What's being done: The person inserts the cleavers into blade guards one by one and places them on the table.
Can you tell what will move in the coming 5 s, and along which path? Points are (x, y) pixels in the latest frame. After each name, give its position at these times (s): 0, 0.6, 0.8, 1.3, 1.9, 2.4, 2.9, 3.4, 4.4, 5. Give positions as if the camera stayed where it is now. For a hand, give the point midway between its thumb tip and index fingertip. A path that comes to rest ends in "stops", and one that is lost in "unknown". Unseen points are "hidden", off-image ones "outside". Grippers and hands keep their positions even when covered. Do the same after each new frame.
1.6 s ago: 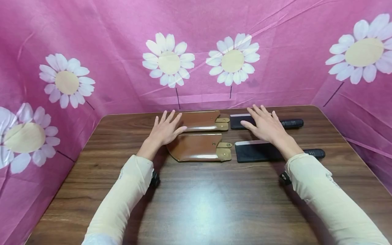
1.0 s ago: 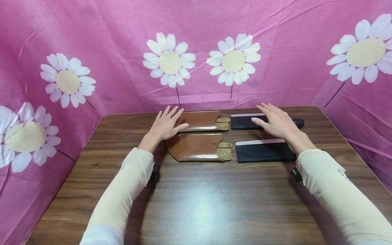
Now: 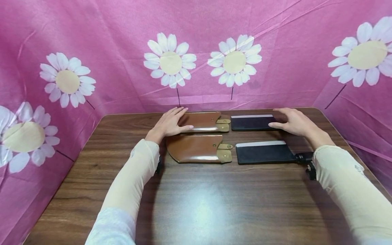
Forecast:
black cleaver: (262, 122) (262, 122) (264, 122) (262, 122) (263, 121) (263, 120) (264, 119) (262, 116) (255, 116) (250, 115)
left hand: (193, 117) (196, 120) stops
right hand: (277, 117) (283, 122) (284, 125) (286, 127) (286, 128) (286, 127) (287, 124) (285, 121) (278, 121) (273, 120)

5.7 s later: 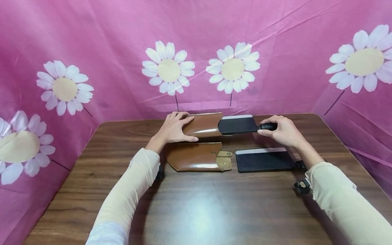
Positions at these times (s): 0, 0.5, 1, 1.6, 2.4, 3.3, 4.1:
brown leather blade guard: (201, 125) (203, 125) (204, 125) (207, 124) (208, 122) (211, 122) (214, 121)
black cleaver: (243, 125) (239, 124) (235, 124) (233, 125) (232, 124) (236, 125) (237, 124)
left hand: (199, 127) (201, 127) (201, 127) (205, 126) (205, 125) (209, 124) (212, 122)
right hand: (265, 127) (261, 127) (256, 127) (250, 127) (245, 126) (242, 125) (239, 125)

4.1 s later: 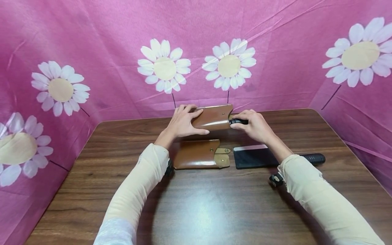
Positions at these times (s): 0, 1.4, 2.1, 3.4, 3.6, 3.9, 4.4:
brown leather blade guard: (211, 118) (209, 118) (208, 122) hidden hidden (204, 123) (204, 123)
right hand: (236, 122) (232, 122) (230, 125) (229, 126) (229, 125) (235, 120) (248, 123)

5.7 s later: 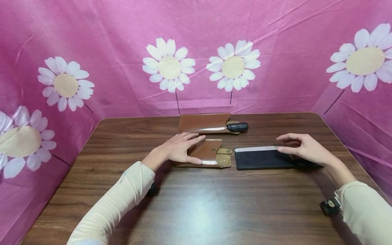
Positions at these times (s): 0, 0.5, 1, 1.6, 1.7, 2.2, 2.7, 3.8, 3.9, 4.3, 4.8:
brown leather blade guard: (201, 153) (201, 153) (200, 153) (200, 152) (200, 152) (200, 151) (199, 145) (197, 138) stops
black cleaver: (274, 158) (274, 158) (274, 158) (275, 158) (275, 157) (273, 155) (272, 149) (266, 139) (265, 139) (262, 138) (257, 138)
left hand: (208, 150) (206, 155) (205, 156) (205, 154) (205, 153) (205, 152) (203, 147) (203, 139) stops
right hand: (284, 145) (290, 151) (299, 158) (302, 164) (302, 165) (299, 161) (300, 157) (295, 147) (294, 147) (288, 147) (284, 146)

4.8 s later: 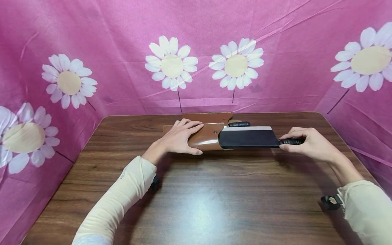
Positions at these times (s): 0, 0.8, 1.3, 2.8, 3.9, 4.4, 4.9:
brown leather blade guard: (200, 137) (202, 137) (202, 137) (207, 136) (210, 136) stops
black cleaver: (260, 137) (255, 137) (248, 137) (236, 138) stops
left hand: (206, 139) (208, 139) (210, 139) (213, 138) (218, 138) stops
right hand: (287, 145) (280, 145) (273, 144) (255, 144) (250, 144) (248, 143) (247, 143)

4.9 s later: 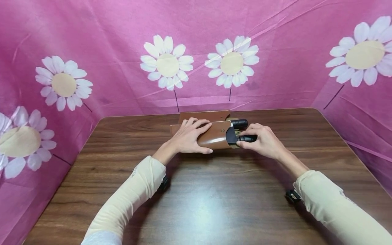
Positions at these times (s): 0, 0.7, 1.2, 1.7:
brown leather blade guard: (208, 135) (209, 141) (208, 145) (208, 147)
black cleaver: (232, 137) (234, 142) (233, 146) (233, 148)
left hand: (216, 137) (218, 143) (218, 148) (218, 150)
right hand: (244, 141) (244, 146) (244, 150) (243, 152)

